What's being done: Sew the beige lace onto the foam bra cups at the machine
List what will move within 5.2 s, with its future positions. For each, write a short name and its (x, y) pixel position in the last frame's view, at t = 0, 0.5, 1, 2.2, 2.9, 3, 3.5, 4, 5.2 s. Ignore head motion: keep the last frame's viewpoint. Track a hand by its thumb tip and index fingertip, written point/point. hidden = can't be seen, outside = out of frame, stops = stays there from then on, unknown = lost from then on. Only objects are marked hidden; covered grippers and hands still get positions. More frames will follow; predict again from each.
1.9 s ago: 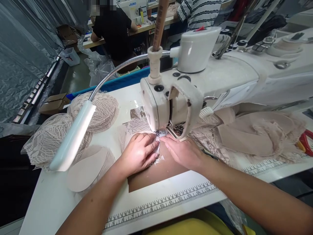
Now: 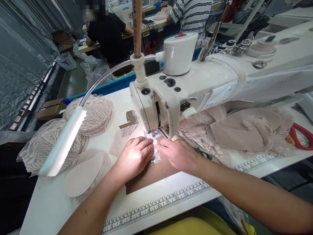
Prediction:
foam bra cup with beige lace: (135, 143) (135, 143) (132, 140) (127, 129) stops
foam bra cup with beige lace: (86, 174) (86, 174) (86, 174) (82, 184) (158, 173) (158, 171) (156, 165) (156, 167) (154, 175)
left hand: (153, 152)/(156, 147) (153, 157)/(157, 152) (150, 149)/(153, 143) (71, 170)/(67, 178) (148, 165)/(144, 166) (147, 156)/(144, 160) (139, 142)/(141, 144) (157, 158)/(156, 148) (151, 163)/(154, 152)
right hand: (166, 149)/(158, 149) (165, 147)/(157, 146) (164, 146)/(156, 143) (162, 149)/(157, 147) (166, 150)/(162, 153) (163, 157)/(165, 161) (161, 151)/(159, 149) (162, 151)/(157, 145) (161, 149)/(163, 154)

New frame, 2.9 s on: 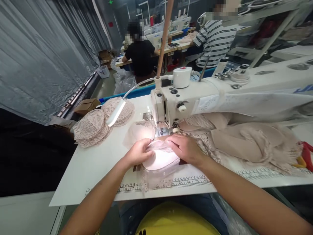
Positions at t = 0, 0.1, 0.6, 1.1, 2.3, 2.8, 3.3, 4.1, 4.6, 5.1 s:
left hand: (154, 151)/(151, 151) (155, 145)/(152, 148) (150, 134)/(151, 136) (162, 148)/(163, 142) (156, 150)/(160, 144) (157, 142)/(155, 145) (160, 141)/(159, 138) stops
right hand: (169, 141)/(167, 145) (166, 147)/(168, 152) (166, 145)/(165, 143) (167, 145)/(164, 141) (166, 143)/(168, 148) (165, 144)/(166, 145) (164, 142)/(162, 144) (165, 142)/(164, 144) (168, 138)/(168, 143) (164, 144)/(169, 151)

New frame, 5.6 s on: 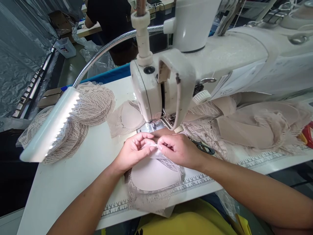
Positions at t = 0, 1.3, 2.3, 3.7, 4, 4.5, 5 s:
foam bra cup with beige lace: (155, 173) (154, 172) (154, 173) (150, 166) (156, 163) (154, 162) (151, 154)
left hand: (155, 147)/(154, 138) (156, 145)/(151, 139) (155, 145)/(151, 139) (146, 142)/(144, 131) (149, 141)/(150, 129) (153, 153)/(154, 144) (148, 147)/(153, 131)
right hand: (162, 144)/(166, 152) (165, 140)/(165, 146) (161, 144)/(162, 150) unknown

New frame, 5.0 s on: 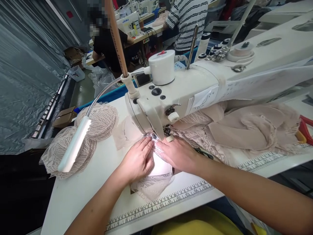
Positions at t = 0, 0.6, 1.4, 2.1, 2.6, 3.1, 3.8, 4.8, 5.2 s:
foam bra cup with beige lace: (153, 163) (146, 161) (143, 162) (141, 161) (141, 161) (141, 157) (140, 152) stops
left hand: (150, 157)/(153, 141) (142, 152)/(152, 141) (152, 154)/(153, 148) (154, 158)/(159, 150) (153, 154)/(156, 145) (151, 152)/(156, 144) (150, 151)/(152, 143) (150, 157)/(152, 150) (150, 163)/(155, 147)
right hand: (162, 150)/(161, 149) (165, 145)/(163, 148) (166, 147)/(160, 148) (165, 148)/(159, 148) (166, 146)/(158, 145) (166, 145)/(159, 144) (165, 146)/(156, 143) (165, 149)/(158, 148) (166, 148)/(159, 147)

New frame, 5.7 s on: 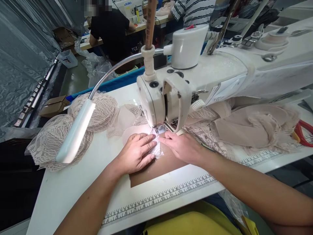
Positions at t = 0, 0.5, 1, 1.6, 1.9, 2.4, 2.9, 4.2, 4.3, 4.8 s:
foam bra cup with beige lace: (141, 144) (141, 143) (141, 142) (142, 141) (142, 143) (141, 141) (140, 135) (144, 150) stops
left hand: (154, 156)/(159, 143) (153, 158)/(159, 147) (154, 159)/(161, 151) (155, 151)/(161, 141) (155, 147)/(158, 139) (155, 146)/(158, 138) (151, 143)/(157, 137) (154, 152)/(155, 145) (158, 154)/(159, 146) (158, 153)/(159, 139)
right hand: (170, 142)/(159, 140) (169, 149)/(159, 152) (170, 151)/(161, 151) (169, 152)/(165, 155) (169, 152)/(167, 155) (170, 148)/(165, 149) (169, 140)/(160, 137) (172, 139)/(163, 140) (172, 140)/(164, 141) (169, 149)/(166, 150)

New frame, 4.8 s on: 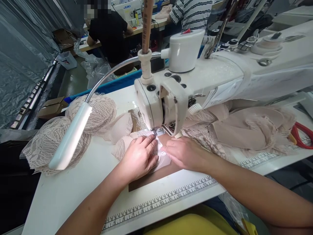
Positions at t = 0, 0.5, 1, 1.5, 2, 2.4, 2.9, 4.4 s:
foam bra cup with beige lace: (142, 151) (137, 142) (133, 135) (128, 132) (119, 131) (149, 172) (148, 169) (152, 184)
small dark-handled scissors: hidden (206, 151) (206, 151) (206, 151) hidden hidden hidden (163, 151)
left hand: (157, 155)/(158, 141) (150, 148)/(156, 140) (145, 141)/(151, 137) (148, 143)/(148, 134) (140, 143)/(144, 141) (155, 190)/(161, 172) (151, 149)/(149, 141) (152, 161)/(150, 155)
right hand: (168, 151)/(164, 152) (168, 149)/(160, 145) (165, 144)/(159, 142) (166, 145)/(158, 142) unknown

